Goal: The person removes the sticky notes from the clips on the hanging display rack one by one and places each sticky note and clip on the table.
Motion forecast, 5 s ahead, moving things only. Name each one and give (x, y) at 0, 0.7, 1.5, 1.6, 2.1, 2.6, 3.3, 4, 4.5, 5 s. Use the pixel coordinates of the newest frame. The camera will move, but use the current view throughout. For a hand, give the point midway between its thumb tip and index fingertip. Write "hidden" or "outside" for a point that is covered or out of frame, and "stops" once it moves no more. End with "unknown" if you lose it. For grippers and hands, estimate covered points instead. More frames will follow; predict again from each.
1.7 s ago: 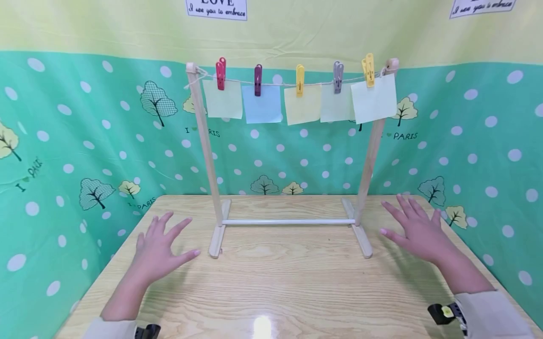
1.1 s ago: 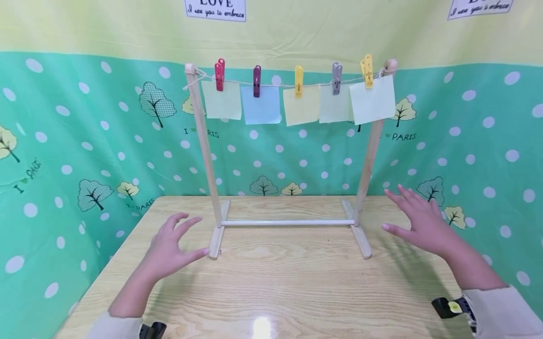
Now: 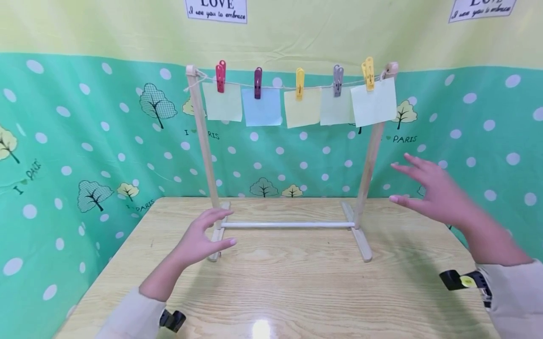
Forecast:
left hand: (229, 228) (249, 219) (269, 207) (272, 205) (291, 193) (306, 181) (334, 165) (355, 146) (365, 132) (358, 127)
right hand: (392, 183) (399, 153) (406, 121) (405, 118) (402, 98) (399, 78) (387, 54) (374, 50) (370, 55) (367, 56)

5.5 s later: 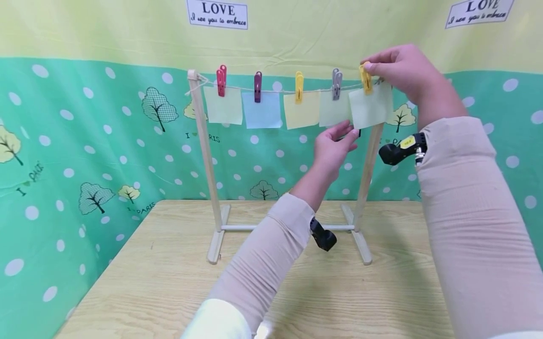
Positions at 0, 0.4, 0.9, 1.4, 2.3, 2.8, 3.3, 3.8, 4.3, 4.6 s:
yellow clothespin: (366, 78) (366, 79) (369, 81) (376, 70) (382, 84) (376, 116) (378, 147) (373, 166) (369, 180) (373, 191)
pale green sticky note: (371, 105) (370, 107) (369, 109) (367, 112) (353, 125) (338, 133) (321, 144) (312, 163) (295, 180) (275, 190)
left hand: (354, 124) (356, 122) (354, 122) (351, 126) (336, 140) (320, 146) (303, 158) (293, 174) (275, 190) (255, 200)
right hand: (363, 61) (363, 63) (367, 64) (379, 49) (390, 67) (381, 106) (383, 135) (380, 159) (378, 177) (379, 189)

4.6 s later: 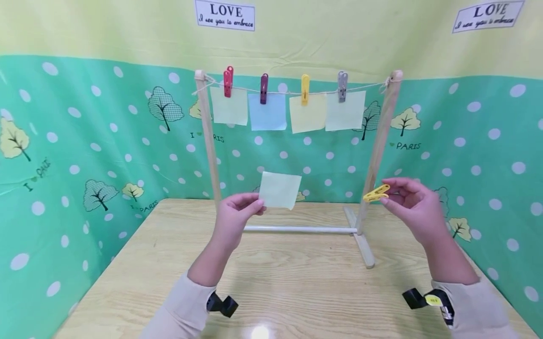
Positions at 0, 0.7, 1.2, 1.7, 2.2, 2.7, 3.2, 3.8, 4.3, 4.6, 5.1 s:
yellow clothespin: (377, 193) (383, 205) (390, 214) (398, 220) (401, 223) (400, 228) (401, 231) (395, 236) (394, 241) stops
pale green sticky note: (279, 190) (235, 201) (205, 207) (190, 213) (188, 219) (186, 222) (183, 224) (185, 229) (187, 232) stops
left hand: (259, 200) (219, 214) (189, 219) (173, 226) (165, 230) (165, 231) (163, 235) (164, 239) stops
right hand: (383, 192) (390, 207) (397, 216) (405, 223) (408, 227) (407, 231) (407, 236) (403, 239) (400, 244) stops

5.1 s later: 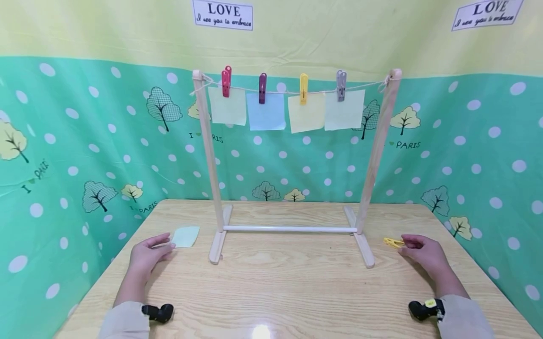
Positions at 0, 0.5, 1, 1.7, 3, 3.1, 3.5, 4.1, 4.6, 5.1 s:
left hand: (164, 241) (175, 236) (187, 231) (212, 219) (268, 183) (272, 182) (289, 172) (311, 160) (320, 155) (328, 146)
right hand: (401, 244) (405, 232) (399, 227) (392, 210) (390, 164) (390, 159) (387, 142) (375, 120) (368, 97) (358, 83)

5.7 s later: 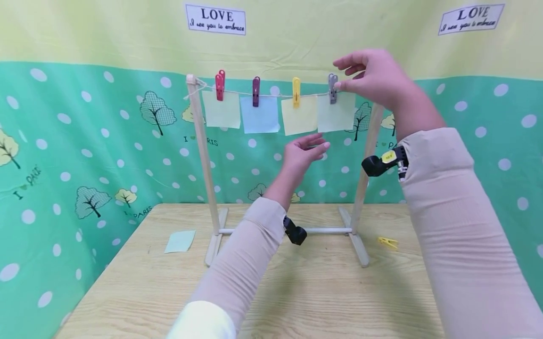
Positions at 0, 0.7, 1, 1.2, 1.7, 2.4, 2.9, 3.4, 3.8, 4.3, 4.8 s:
gray clothespin: (333, 89) (333, 90) (333, 91) (333, 94) (336, 89) (343, 87) (344, 106) (350, 124) (349, 139) (348, 154) (346, 170)
pale green sticky note: (336, 112) (336, 113) (335, 115) (334, 115) (336, 121) (333, 137) (326, 142) (317, 149) (313, 155) (306, 163) (296, 173)
left hand: (324, 138) (323, 131) (321, 131) (319, 131) (320, 135) (316, 148) (308, 152) (300, 161) (295, 167) (287, 176) (279, 187)
right hand: (332, 72) (330, 77) (328, 82) (329, 86) (337, 80) (347, 81) (345, 102) (350, 123) (350, 137) (349, 154) (349, 169)

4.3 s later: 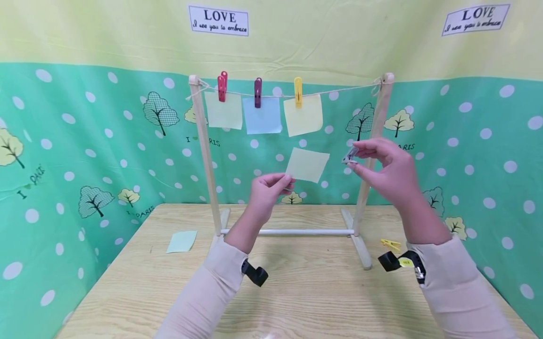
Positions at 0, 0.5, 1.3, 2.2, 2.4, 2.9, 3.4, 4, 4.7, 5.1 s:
gray clothespin: (350, 156) (347, 172) (350, 192) (365, 215) (369, 220) (378, 232) (387, 235) (394, 245) (395, 255) (392, 257)
pale green sticky note: (307, 165) (297, 175) (275, 188) (242, 207) (233, 212) (205, 220) (184, 227) (184, 239) (190, 245) (192, 251)
left hand: (289, 177) (280, 188) (258, 203) (227, 222) (217, 227) (186, 231) (164, 238) (164, 250) (167, 253) (171, 256)
right hand: (351, 156) (350, 171) (355, 193) (370, 217) (374, 222) (383, 233) (391, 237) (396, 248) (396, 258) (392, 259)

